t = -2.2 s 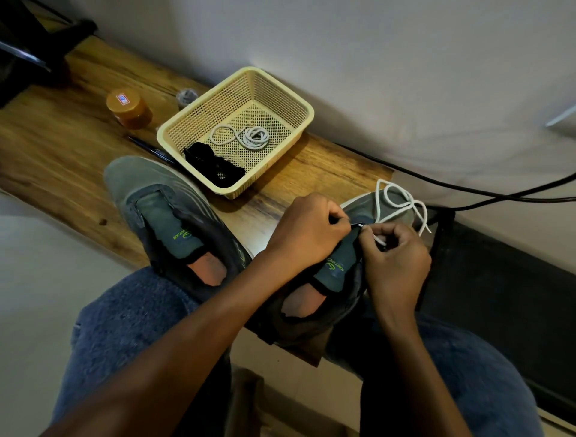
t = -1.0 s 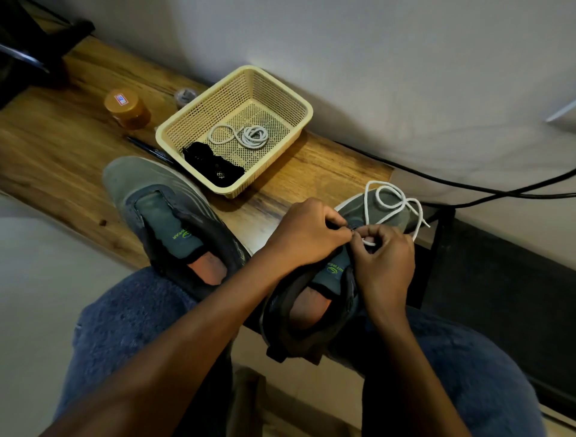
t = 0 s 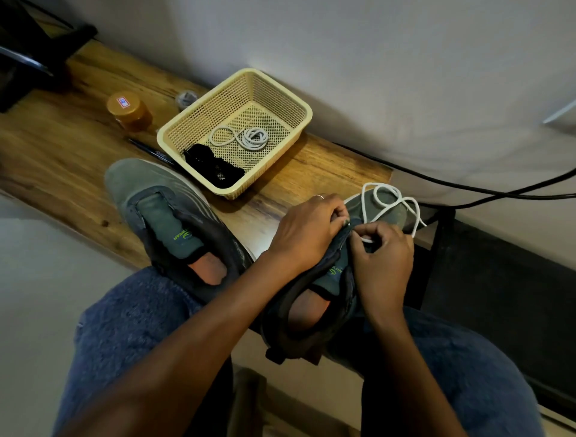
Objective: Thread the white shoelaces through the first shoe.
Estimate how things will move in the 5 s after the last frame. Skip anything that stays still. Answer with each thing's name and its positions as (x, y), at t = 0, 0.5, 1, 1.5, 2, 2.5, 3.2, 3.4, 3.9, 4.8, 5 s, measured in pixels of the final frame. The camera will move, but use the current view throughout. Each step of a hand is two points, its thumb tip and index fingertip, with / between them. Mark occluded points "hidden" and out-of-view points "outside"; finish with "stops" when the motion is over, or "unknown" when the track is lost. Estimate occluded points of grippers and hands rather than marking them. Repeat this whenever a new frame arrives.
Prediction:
white shoelace: (387, 206) (387, 207) (372, 204) (371, 204) (367, 202) (367, 202) (365, 204) (362, 202) (365, 205) (394, 220) (415, 223)
left hand: (344, 215)/(345, 214) (347, 218)/(350, 219) (319, 194)/(323, 196) (323, 185)/(327, 183) (334, 193)/(337, 194) (347, 203)/(344, 207) (331, 188)/(335, 191) (334, 188)/(337, 193) (324, 180)/(328, 182) (370, 56)/(389, 51) (432, 4)/(447, 4)
right hand: (352, 231)/(353, 230) (353, 231)/(354, 229) (350, 227)/(373, 212) (352, 226)/(384, 211) (348, 226)/(379, 211) (349, 228)/(370, 214) (407, 186)/(394, 190) (389, 177)/(404, 187) (431, 166)/(447, 159) outside outside

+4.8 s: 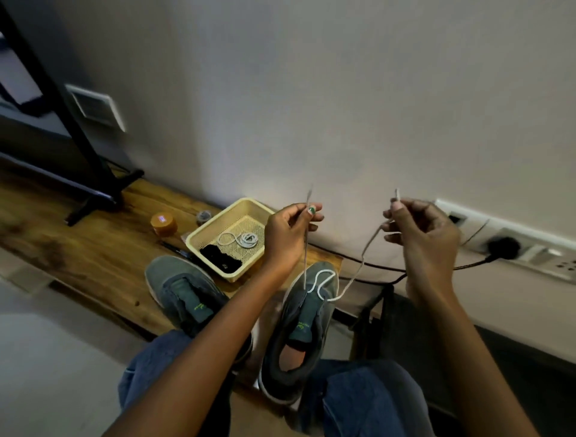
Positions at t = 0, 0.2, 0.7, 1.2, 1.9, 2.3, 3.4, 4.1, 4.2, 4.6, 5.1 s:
white shoelace: (326, 281) (331, 280) (332, 274) (334, 275) (330, 274) (324, 265) (349, 219) (356, 217) (355, 217) (358, 228) (364, 235)
left hand: (308, 208)/(317, 206) (324, 198)/(332, 195) (337, 203)/(340, 199) (338, 204)/(342, 198) (336, 208)/(343, 209) (328, 194)/(336, 197) (379, 114)/(386, 118) (392, 122)/(397, 125) (394, 122)/(400, 122) (401, 122)/(409, 124) (403, 119)/(408, 118)
right hand: (402, 201)/(396, 199) (383, 194)/(378, 190) (340, 209)/(344, 208) (343, 205)/(341, 207) (346, 204)/(344, 207) (338, 251)/(345, 251) (284, 319)/(298, 313) (305, 280)/(305, 278) (337, 244)/(329, 244) (400, 141)/(387, 129) (400, 136)/(390, 134)

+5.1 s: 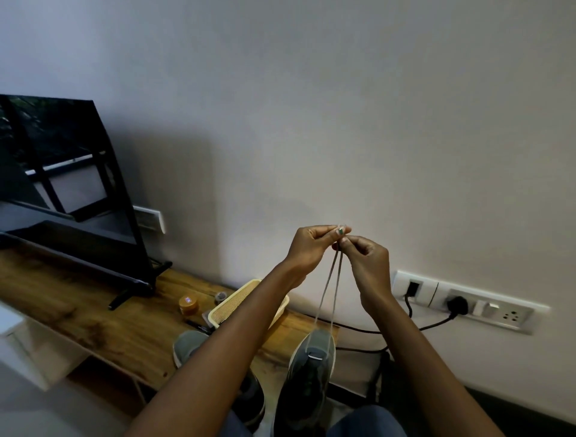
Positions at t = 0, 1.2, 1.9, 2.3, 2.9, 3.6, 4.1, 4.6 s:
grey-green sneaker: (306, 389) (303, 378) (298, 379) (299, 381) (298, 380) (297, 383) (299, 382) (302, 385)
white shoelace: (331, 291) (281, 336) (275, 336) (275, 337) (275, 337) (275, 337) (276, 336) (290, 345)
left hand: (341, 228)/(346, 226) (309, 372)/(298, 360) (296, 361)/(298, 357) (297, 362)/(299, 358) (298, 362)/(298, 359) (301, 359)/(301, 361) (300, 354)/(301, 355) (269, 328)/(272, 329)
right hand: (342, 236)/(335, 236) (312, 351)/(312, 352) (305, 361)/(304, 365) (308, 362)/(308, 367) (306, 361)/(307, 365) (304, 357)/(305, 363) (303, 360)/(304, 357) (308, 364)/(309, 353)

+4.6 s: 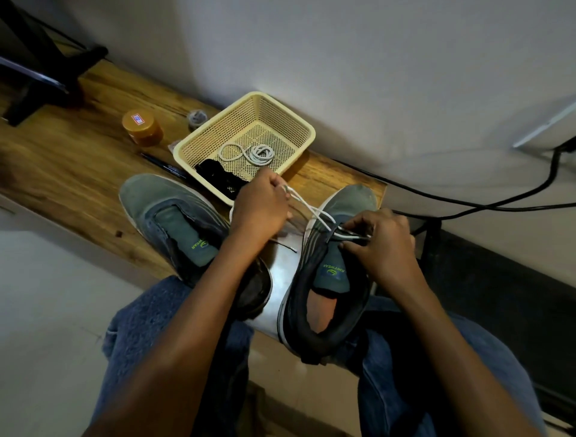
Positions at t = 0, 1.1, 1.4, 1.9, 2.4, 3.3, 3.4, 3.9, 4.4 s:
white shoelace: (317, 213) (330, 224) (330, 225) (312, 212) (332, 225) (340, 223) (342, 215) (335, 211) (341, 200)
left hand: (281, 182)/(287, 185) (326, 214)/(320, 208) (330, 229)/(323, 231) (261, 149)/(260, 148) (334, 200)/(333, 193) (341, 156)/(345, 182) (314, 142)/(319, 172) (319, 150)/(335, 141) (316, 152)/(326, 140)
right hand: (341, 242)/(344, 226) (341, 245)/(361, 210) (340, 246)/(362, 210) (342, 243)/(366, 212) (345, 242)/(359, 217) (354, 184)/(350, 189) (388, 175)/(384, 184) (361, 183)/(360, 184) (339, 206)/(340, 198)

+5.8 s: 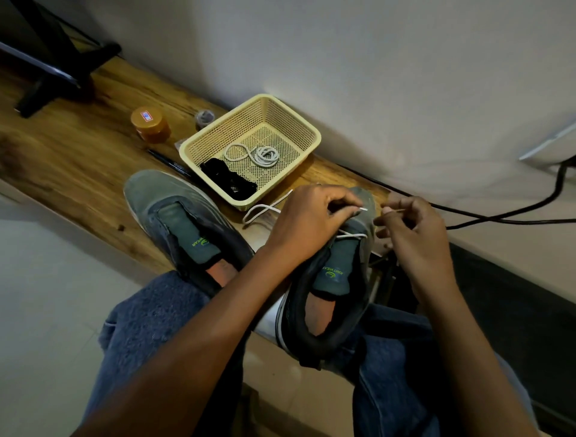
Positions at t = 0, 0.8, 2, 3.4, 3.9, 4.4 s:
white shoelace: (344, 230) (336, 209) (334, 202) (333, 201) (336, 205) (355, 241)
left hand: (359, 207)/(362, 203) (365, 241)/(363, 235) (367, 241)/(366, 233) (358, 242)/(364, 240) (361, 236)/(366, 231) (364, 240)/(362, 230)
right hand: (384, 205)/(381, 205) (374, 260)/(363, 254) (367, 258)/(362, 255) (366, 250)/(363, 255) (380, 240)/(374, 247) (432, 208)/(424, 210)

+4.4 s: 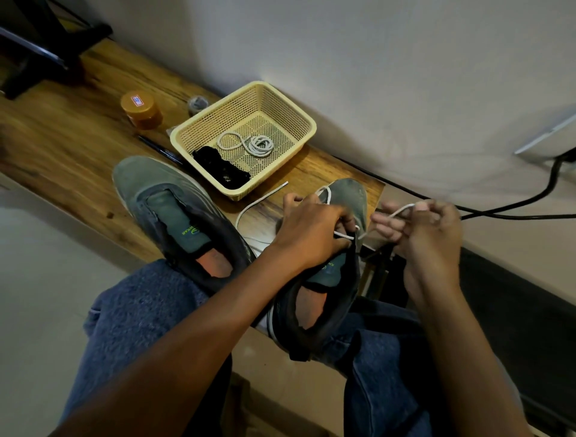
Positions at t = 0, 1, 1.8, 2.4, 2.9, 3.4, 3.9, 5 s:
white shoelace: (347, 232) (344, 234) (352, 234) (350, 233) (347, 232) (355, 234) (355, 226) (340, 217)
left hand: (355, 232)/(353, 222) (354, 231)/(350, 222) (351, 233)/(352, 198) (345, 229)/(347, 193) (325, 219)/(304, 231) (345, 209)/(322, 211) (330, 252)/(320, 242) (302, 237)/(311, 234)
right hand: (424, 200)/(416, 201) (353, 241)/(352, 233) (399, 229)/(400, 232) (371, 238)/(376, 246) (370, 235)/(371, 234) (481, 159)/(486, 137) (404, 199)/(409, 149) (332, 252)/(322, 254)

